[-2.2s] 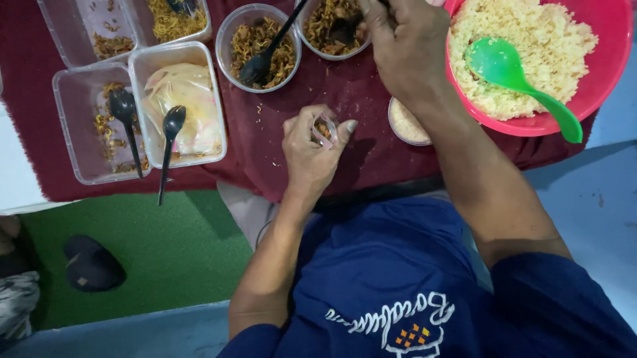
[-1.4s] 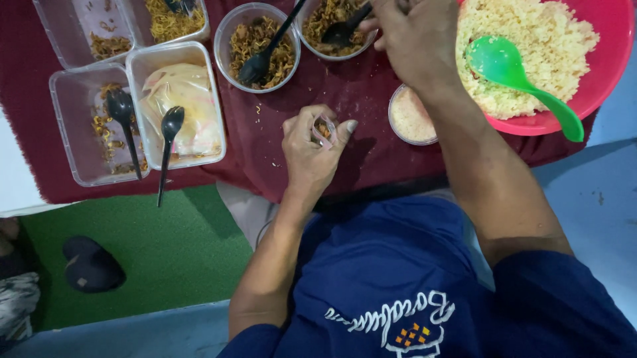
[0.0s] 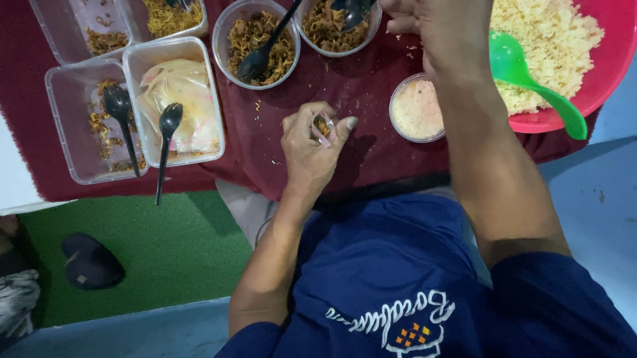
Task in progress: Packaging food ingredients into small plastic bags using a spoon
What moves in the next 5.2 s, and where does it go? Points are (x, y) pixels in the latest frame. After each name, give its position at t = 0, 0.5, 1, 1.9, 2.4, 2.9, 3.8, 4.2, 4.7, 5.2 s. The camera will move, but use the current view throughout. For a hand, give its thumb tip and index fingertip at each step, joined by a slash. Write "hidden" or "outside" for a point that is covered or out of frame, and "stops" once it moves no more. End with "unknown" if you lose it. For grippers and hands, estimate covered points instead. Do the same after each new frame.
black plastic spoon: (361, 6) (388, 64) (371, 97) (348, 132) (345, 133) (347, 135) (351, 132) (359, 138) (358, 133) (360, 133)
left hand: (353, 121)/(333, 119) (348, 121)/(328, 118) (349, 123)/(326, 113) (338, 127)/(327, 118) (344, 131)/(334, 122) (348, 130)/(332, 121) (354, 129)/(334, 121) stops
right hand: outside (413, 22)/(402, 32) (378, 80)/(374, 84) (344, 138)/(343, 121) (345, 140)/(344, 126) (351, 143)/(348, 128) (354, 134)/(352, 129) (356, 140)/(356, 132) (358, 134)/(358, 128) (367, 130)/(369, 126)

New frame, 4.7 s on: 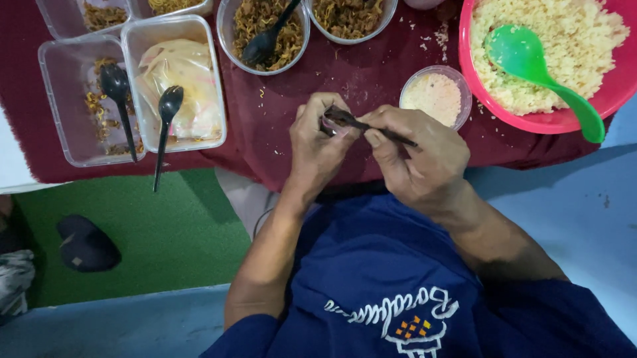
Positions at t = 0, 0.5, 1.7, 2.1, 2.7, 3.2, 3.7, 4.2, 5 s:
black plastic spoon: (365, 126) (367, 126) (375, 126) (381, 128) (375, 0) outside stops
small clear zip bag with filling: (332, 123) (334, 123) (347, 113) (348, 115) (346, 115) (342, 110) (345, 108) (364, 128) (372, 120)
left hand: (364, 122)/(343, 115) (363, 122)/(344, 114) (346, 126)/(344, 77) (338, 116)/(339, 77) (339, 119)/(338, 80) (338, 111)/(334, 77) (358, 113)/(339, 73) (355, 114)/(353, 105) (358, 116)/(357, 110)
right hand: (368, 128)/(368, 121) (377, 124)/(379, 120) (382, 128)/(383, 121) (386, 129)/(388, 123) outside (434, 48)/(455, 22) (360, 115)/(361, 95) (385, 109)/(374, 95) (384, 117)/(388, 94)

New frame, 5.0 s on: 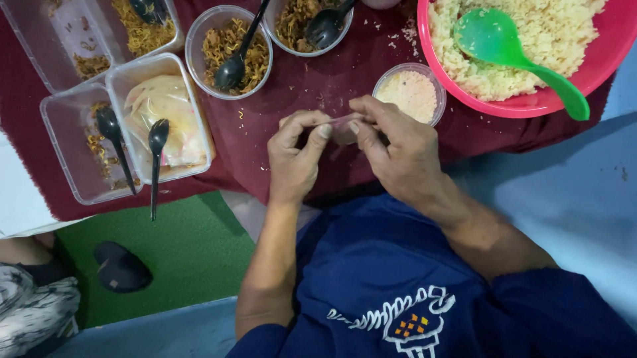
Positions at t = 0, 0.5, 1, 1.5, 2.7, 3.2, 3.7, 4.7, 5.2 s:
small empty clear zip bag: hidden hidden hidden hidden hidden hidden hidden (334, 129) (316, 138)
left hand: (328, 126)/(327, 121) (338, 124)/(329, 106) (333, 120)/(316, 95) (317, 115)/(300, 93) (323, 120)/(325, 116) (329, 118)/(328, 115) (325, 124)/(328, 122) (313, 140)/(320, 123) (285, 145)/(337, 129)
right hand: (352, 124)/(350, 103) (357, 136)/(356, 108) (344, 160)/(345, 148) (341, 156)/(340, 140) unknown

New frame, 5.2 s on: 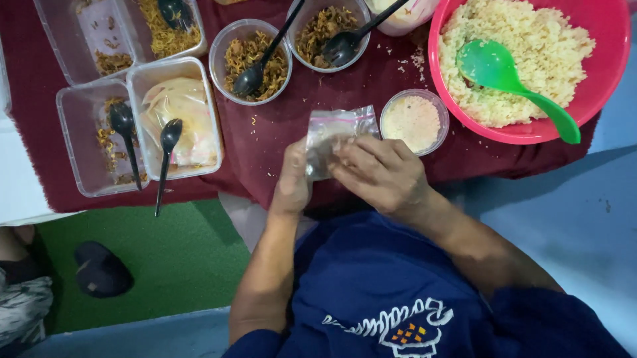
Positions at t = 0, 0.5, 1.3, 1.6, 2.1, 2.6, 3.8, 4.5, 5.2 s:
small empty clear zip bag: (330, 144) (340, 164) (348, 158) (343, 158) (347, 162) (343, 151) (328, 157) (307, 147) (316, 156)
left hand: (301, 148)/(349, 139) (344, 142)/(346, 136) (341, 142)/(348, 137) (338, 142)/(346, 138) (332, 143)/(334, 137) (365, 180)/(349, 125) (356, 167)/(345, 142) (314, 148)/(312, 143) (317, 156)/(317, 152)
right hand: (339, 158)/(332, 169) (345, 181)/(347, 166) (363, 145)/(364, 126) (348, 151)/(345, 137) (350, 146)/(344, 145) (340, 152)/(352, 154) (339, 151)/(338, 157) (316, 160)/(322, 151) (311, 164)/(319, 152)

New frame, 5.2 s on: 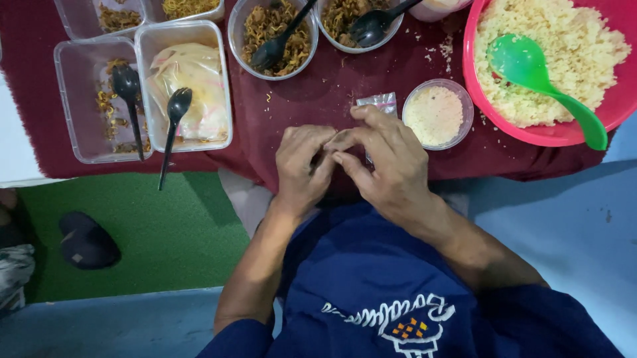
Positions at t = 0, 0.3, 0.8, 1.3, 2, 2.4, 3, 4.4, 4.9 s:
small empty clear zip bag: (338, 141) (335, 147) (325, 144) (324, 151) (339, 139) (334, 162) (322, 159) (315, 147) (325, 155)
left hand: (338, 142)/(338, 137) (347, 147)/(339, 128) (351, 163)/(330, 134) (342, 152)/(328, 140) (342, 183)/(306, 108) (367, 191)/(345, 123) (344, 159)/(334, 146) (348, 148)/(323, 149) (354, 154)/(334, 155)
right hand: (333, 149)/(343, 137) (337, 152)/(342, 144) (331, 170)/(326, 145) (323, 173)/(319, 148) (361, 148)/(352, 139) (345, 170)/(332, 157) (320, 187)/(325, 159) (352, 60)/(360, 34) unknown

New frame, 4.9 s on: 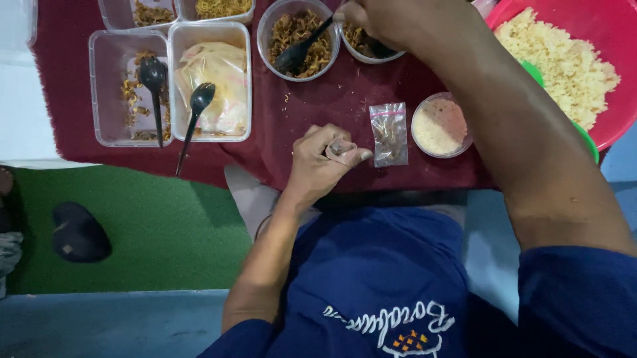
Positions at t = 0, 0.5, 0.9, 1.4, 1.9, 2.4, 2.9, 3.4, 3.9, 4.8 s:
black plastic spoon: (320, 38) (325, 39) (319, 48) (319, 29) (316, 26) (308, 21) (310, 21) (312, 22) (308, 22) (315, 32)

